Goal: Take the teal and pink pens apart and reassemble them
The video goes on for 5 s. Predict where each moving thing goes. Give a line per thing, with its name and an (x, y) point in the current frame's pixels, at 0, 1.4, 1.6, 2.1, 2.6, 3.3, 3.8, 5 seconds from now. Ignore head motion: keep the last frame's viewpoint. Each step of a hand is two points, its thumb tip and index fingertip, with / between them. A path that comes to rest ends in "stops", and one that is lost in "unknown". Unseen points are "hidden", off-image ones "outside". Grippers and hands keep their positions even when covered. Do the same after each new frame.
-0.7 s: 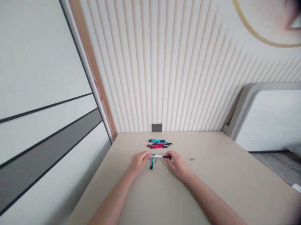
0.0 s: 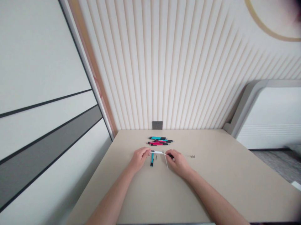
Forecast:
white pen barrel: (157, 152) (158, 158) (158, 158) (153, 150) (151, 144) (142, 140) (142, 145) (143, 146)
black pen grip: (170, 156) (164, 170) stops
white ink refill: (164, 154) (155, 172) stops
small white clicker piece: hidden hidden hidden (163, 155) (160, 157) (156, 155) (145, 155) hidden
left hand: (150, 151)/(152, 153) (152, 154)/(153, 154) (152, 154)/(152, 155) (147, 149)/(148, 148) (145, 147)/(147, 146) (139, 143)/(139, 143) (138, 147)/(139, 147) (140, 147)/(141, 148)
right hand: (167, 156)/(165, 157) (162, 161)/(159, 161) (161, 162)/(160, 163) (164, 158)/(163, 160) (161, 158)/(161, 158) (158, 157)/(157, 157) (148, 157)/(147, 157) (142, 156)/(143, 157)

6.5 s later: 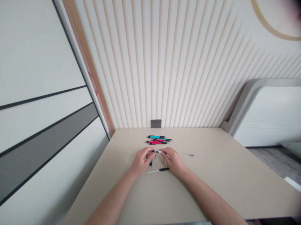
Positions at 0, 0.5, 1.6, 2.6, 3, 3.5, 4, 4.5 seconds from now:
black pen grip: (164, 169) (164, 169) (163, 169) (169, 153) (169, 153) (167, 151) (174, 149) hidden
white ink refill: (154, 171) (154, 171) (154, 171) (162, 154) (161, 155) (160, 153) (162, 150) (163, 150)
left hand: (153, 154)/(155, 150) (156, 158)/(157, 155) (150, 158)/(152, 155) (154, 161)/(153, 156) (152, 158)/(153, 153) (155, 155)/(155, 158) (160, 155)/(159, 160) (169, 158)/(167, 160)
right hand: (162, 153)/(159, 153) (166, 148)/(164, 145) (161, 170)/(159, 170) (171, 154)/(167, 155) (170, 154)/(166, 155) (171, 152)/(165, 151) (172, 149)/(169, 151) (171, 154)/(170, 158)

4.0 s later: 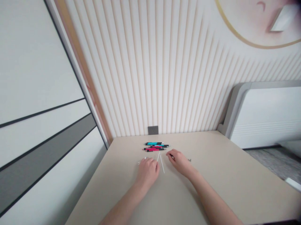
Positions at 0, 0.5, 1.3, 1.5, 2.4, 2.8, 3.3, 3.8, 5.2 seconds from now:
black pen grip: (171, 156) hidden hidden hidden hidden hidden hidden hidden (179, 155)
white ink refill: (159, 157) (160, 157) (161, 158) hidden hidden hidden hidden hidden (164, 166)
left hand: (156, 162)/(156, 168) (166, 165)/(165, 167) (152, 180)/(154, 166) (152, 177)/(154, 165) (153, 172)/(155, 167) (154, 171)/(156, 168) (154, 170)/(157, 167) (153, 169)/(158, 168) (154, 172)/(155, 169)
right hand: (169, 155)/(166, 157) (168, 160)/(167, 165) (164, 164)/(162, 167) (165, 163)/(163, 167) (160, 163)/(160, 167) (160, 163)/(157, 163) (161, 163)/(157, 161) (160, 162)/(157, 164) (178, 155)/(175, 152)

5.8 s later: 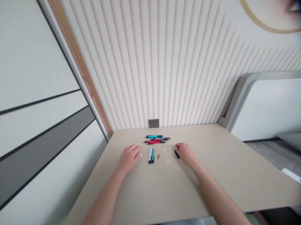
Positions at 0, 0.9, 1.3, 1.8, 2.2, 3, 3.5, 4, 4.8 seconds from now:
pink pen barrel: (155, 142) (155, 142) (154, 142) (155, 150) (152, 152) (152, 150) (151, 151) stops
black pen grip: (162, 142) (162, 142) (162, 143) (165, 149) (162, 151) (162, 149) (161, 151) (161, 149) (160, 148)
left hand: (140, 152)/(143, 150) (140, 156)/(143, 156) (139, 155)/(140, 157) (144, 154)/(145, 148) (146, 155)/(147, 152) (145, 153)/(147, 152) (144, 152)/(145, 151) stops
right hand: (177, 149)/(175, 148) (166, 144)/(163, 142) (166, 143)/(164, 144) (169, 149)/(167, 150) (167, 149)/(169, 156) (166, 150)/(166, 150) (167, 148)/(168, 156) (167, 148)/(166, 155) (167, 147)/(165, 148)

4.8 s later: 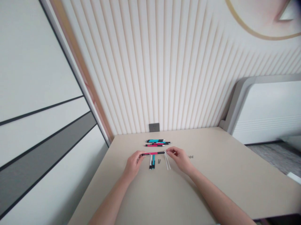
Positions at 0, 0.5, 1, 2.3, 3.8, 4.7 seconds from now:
pink pen barrel: (150, 154) (150, 153) (150, 152) (153, 157) (155, 158) (155, 158)
black pen grip: (161, 153) (160, 152) (160, 152) (163, 155) (165, 158) hidden
silver pen tip: (166, 152) (188, 140) (195, 155) stops
left hand: (144, 156)/(146, 155) (144, 155)/(145, 153) (145, 155)/(146, 153) (146, 158)/(148, 157) (147, 160)/(151, 157) (148, 160)/(152, 158)
right hand: (168, 151)/(166, 153) (189, 142)/(186, 142) (198, 157)/(196, 156) (163, 155)/(163, 159) (165, 159)/(163, 157) (164, 159)/(161, 159)

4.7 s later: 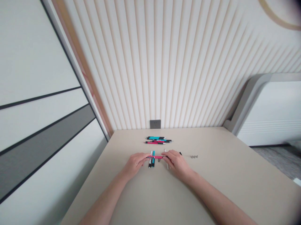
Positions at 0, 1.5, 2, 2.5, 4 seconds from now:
pink pen barrel: (155, 157) (145, 149) (152, 160) (153, 162) (148, 159)
left hand: (148, 159)/(152, 156) (141, 153)/(142, 152) (147, 161)/(149, 161) (148, 162)/(149, 161) (147, 164)/(150, 161)
right hand: (164, 158)/(161, 158) (163, 175)/(161, 177) (161, 164)/(158, 159) (160, 165)/(157, 164) (165, 160)/(162, 159)

